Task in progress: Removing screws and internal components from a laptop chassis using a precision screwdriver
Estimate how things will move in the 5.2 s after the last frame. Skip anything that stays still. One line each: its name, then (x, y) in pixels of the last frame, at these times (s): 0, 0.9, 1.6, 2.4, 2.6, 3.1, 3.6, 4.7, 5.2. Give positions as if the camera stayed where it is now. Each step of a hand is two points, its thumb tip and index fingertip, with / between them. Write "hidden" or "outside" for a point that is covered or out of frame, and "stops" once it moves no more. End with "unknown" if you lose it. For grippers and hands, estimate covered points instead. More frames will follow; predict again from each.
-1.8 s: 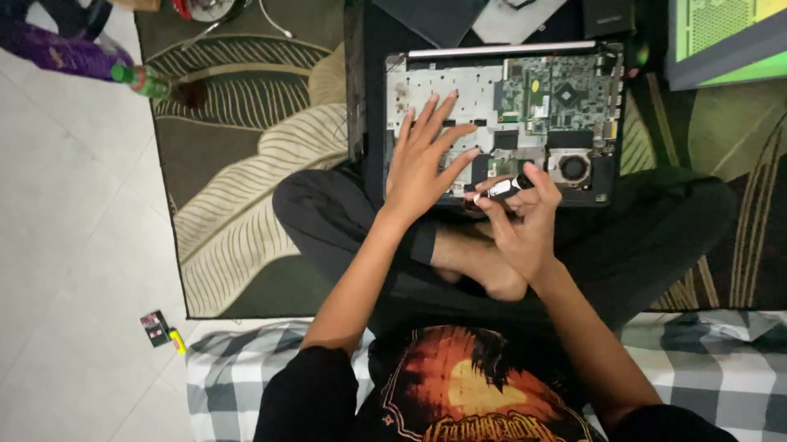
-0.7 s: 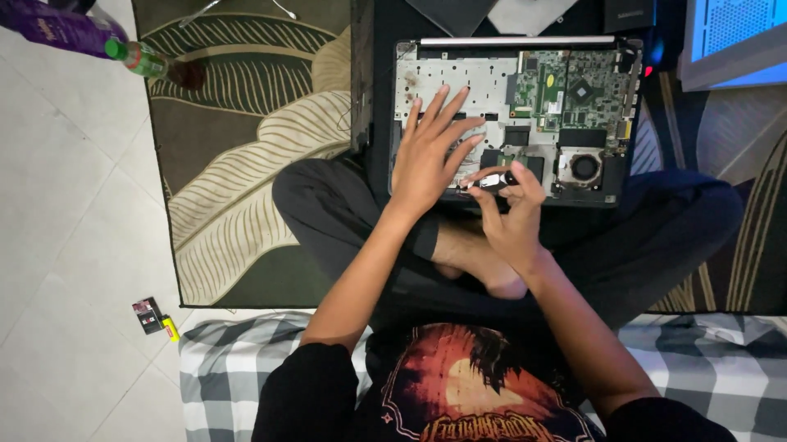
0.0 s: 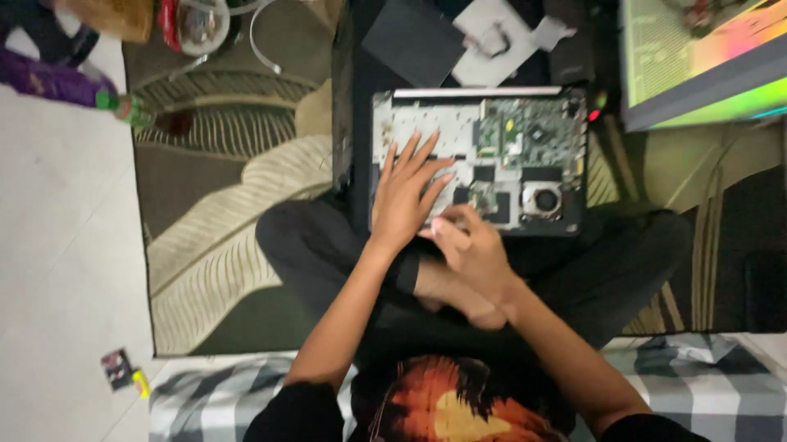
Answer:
black and silver precision screwdriver: (445, 226) (447, 220) (446, 215) (439, 221) (441, 221) (443, 220) (455, 213) (658, 214) (657, 231)
left hand: (454, 180)/(455, 164) (456, 175)/(456, 159) (455, 175)/(457, 160) (453, 174)/(456, 161) (454, 175)/(455, 161) (452, 176)/(455, 162) (415, 159)/(426, 142) (511, 139)/(510, 137) (498, 39)/(498, 35)
right hand: (431, 232)/(436, 224) (423, 235)/(430, 217) (422, 233)/(428, 213) (430, 232)/(425, 214) (433, 230)/(429, 212) (435, 231)/(436, 207) (445, 230)/(467, 225) (621, 220)/(715, 209) (627, 226)/(700, 228)

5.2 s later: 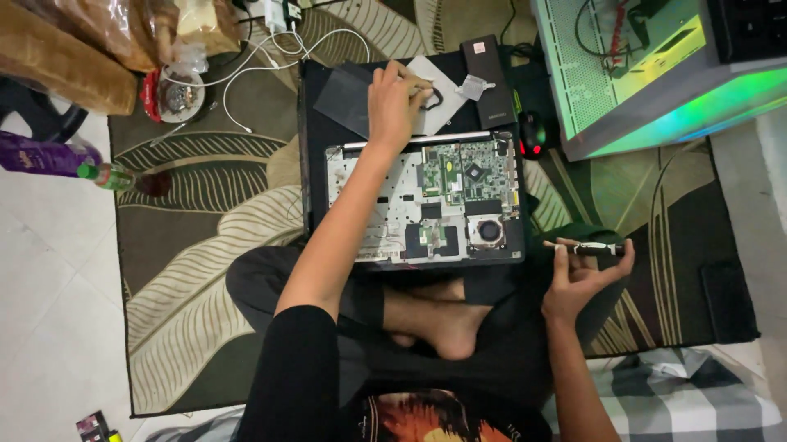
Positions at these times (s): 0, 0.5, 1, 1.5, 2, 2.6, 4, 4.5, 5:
black and silver precision screwdriver: (590, 248) (586, 246) (585, 246) (581, 246) (578, 247) (578, 245) (573, 241) stops
short black cable with white connectors: (433, 101) (432, 99) (433, 94) (401, 84) (423, 99) (426, 128) (425, 115) stops
left hand: (429, 91)/(430, 87) (450, 106)/(431, 97) (437, 103)/(426, 95) (398, 89)/(400, 89) (404, 90)/(406, 86) (422, 133)/(418, 129) unknown
right hand: (565, 246)/(625, 242) (561, 247)/(621, 240) (558, 248)/(617, 239) (557, 247)/(612, 238) (554, 246)/(609, 236) (552, 247)/(611, 236) (551, 238)/(604, 233) stops

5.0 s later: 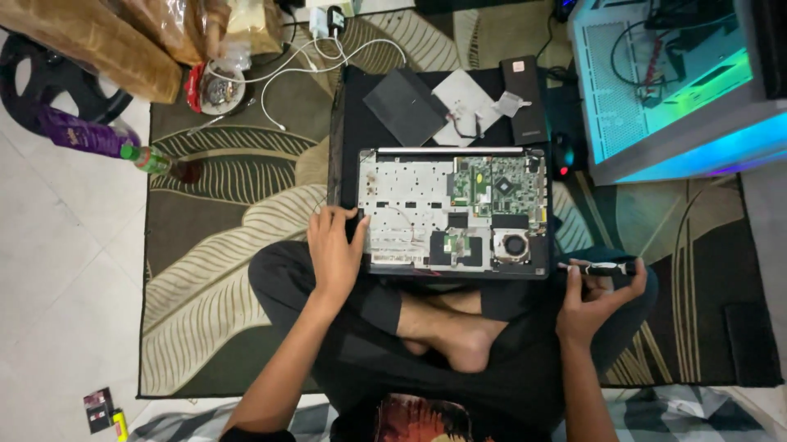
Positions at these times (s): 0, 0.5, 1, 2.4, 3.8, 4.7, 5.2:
black and silver precision screwdriver: (603, 268) (603, 268) (603, 268) (488, 314) (515, 298) (493, 297) (496, 316)
black laptop speaker pair with red wire: (354, 226) (351, 224) (351, 219) (423, 318) (418, 303) (415, 297) (423, 285)
left hand: (366, 218)/(354, 215) (363, 217)/(354, 217) (361, 216)/(348, 206) (416, 265)/(411, 251) (424, 314)/(426, 295) (425, 305)/(418, 291) (434, 296)/(445, 267)
right hand: (579, 267)/(633, 260) (576, 268)/(644, 260) (575, 269)/(644, 261) (489, 325)/(449, 308) (483, 301)/(480, 295) (461, 304)/(461, 297) (484, 317)/(469, 307)

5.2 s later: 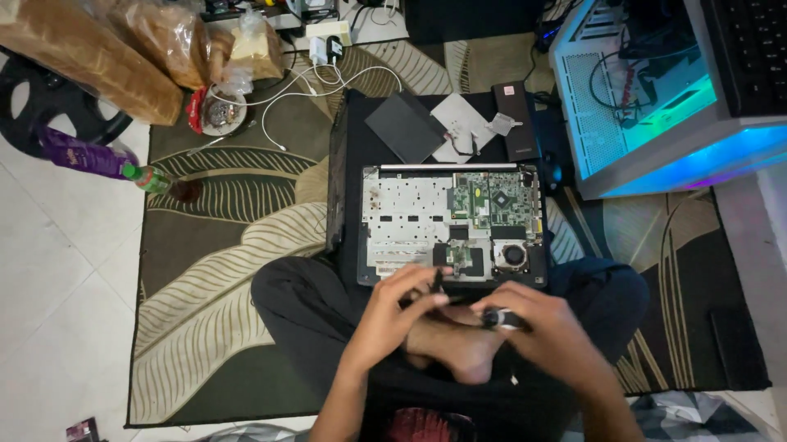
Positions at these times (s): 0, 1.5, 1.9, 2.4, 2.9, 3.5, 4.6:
black and silver precision screwdriver: (502, 319) (502, 303) (497, 325) (493, 299) (509, 289) (569, 287) (578, 295)
black laptop speaker pair with red wire: (433, 289) (426, 309) (432, 311) (445, 281) (464, 282) (365, 165) (389, 136)
left hand: (442, 300)/(452, 273) (435, 317)/(414, 309) (453, 321)/(448, 317) (444, 282)/(431, 283) (485, 287)/(480, 279) (386, 158)/(373, 160) (393, 135)/(384, 134)
right hand: (490, 321)/(475, 311) (471, 313)/(475, 310) (492, 325)/(482, 325) (470, 297)/(470, 305) (496, 285)/(503, 280) (550, 289)/(559, 270) (579, 295)/(598, 275)

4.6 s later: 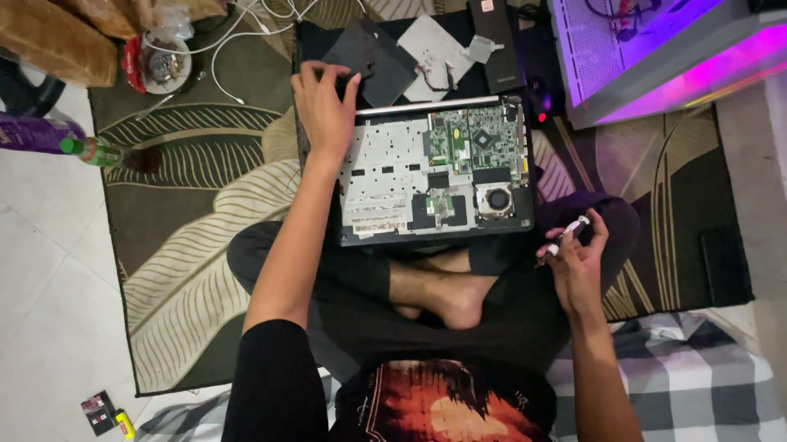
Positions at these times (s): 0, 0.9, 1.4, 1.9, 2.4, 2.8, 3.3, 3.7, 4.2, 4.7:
black and silver precision screwdriver: (567, 236) (564, 205) (531, 213) (535, 220) (541, 208) (536, 210) (538, 207) (532, 206) (538, 206) (551, 208)
left hand: (356, 75)/(345, 74) (500, 227)/(495, 182) (499, 227)/(495, 181) (497, 232)/(493, 185) (498, 231)/(493, 185) (497, 231)/(492, 185) (495, 230)/(491, 186) (496, 231)/(491, 185) (497, 231)/(492, 186) (496, 230)/(496, 199)
right hand: (567, 236)/(588, 213) (538, 211)/(603, 193) (512, 216)/(555, 200) (512, 224)/(546, 214) (517, 218)/(560, 202) (512, 220)/(555, 200) (509, 217)/(556, 195) (505, 219)/(551, 200) (520, 215)/(562, 196) (520, 217)/(572, 193)

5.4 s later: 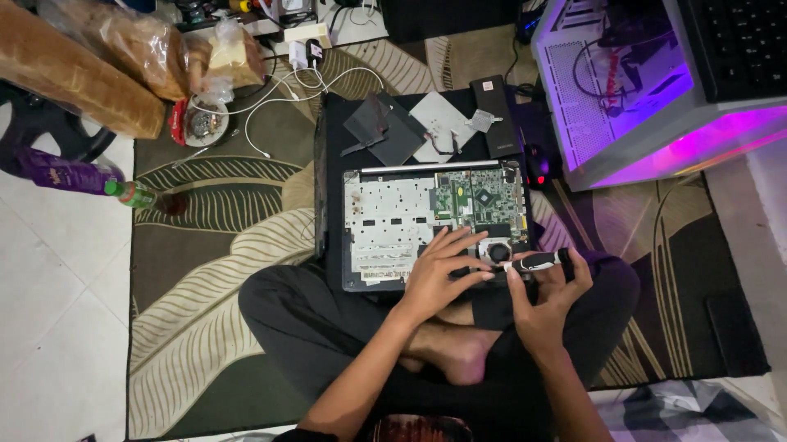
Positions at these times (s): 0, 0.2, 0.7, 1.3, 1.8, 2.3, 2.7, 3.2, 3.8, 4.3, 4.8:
black and silver precision screwdriver: (536, 262) (538, 262) (538, 261) (573, 265) (560, 265) (551, 263) (551, 263) (583, 269) (593, 288) (594, 288) (575, 276)
left hand: (493, 275)/(493, 269) (493, 274)/(491, 269) (493, 276)/(489, 270) (501, 283)/(494, 236) (503, 282)/(495, 235) (503, 281)/(495, 236) (501, 278)/(500, 258) (485, 258)/(478, 258) (439, 126)/(447, 116) (436, 123)/(443, 106) (485, 276)/(482, 231)
right hand: (512, 272)/(576, 246) (511, 272)/(575, 247) (507, 271)/(572, 246) (548, 266)/(613, 252) (531, 267)/(588, 256) (527, 263)/(573, 250) (525, 265)/(592, 247) (553, 268)/(624, 260) (570, 287)/(627, 280) (572, 286)/(624, 280) (543, 267)/(620, 266)

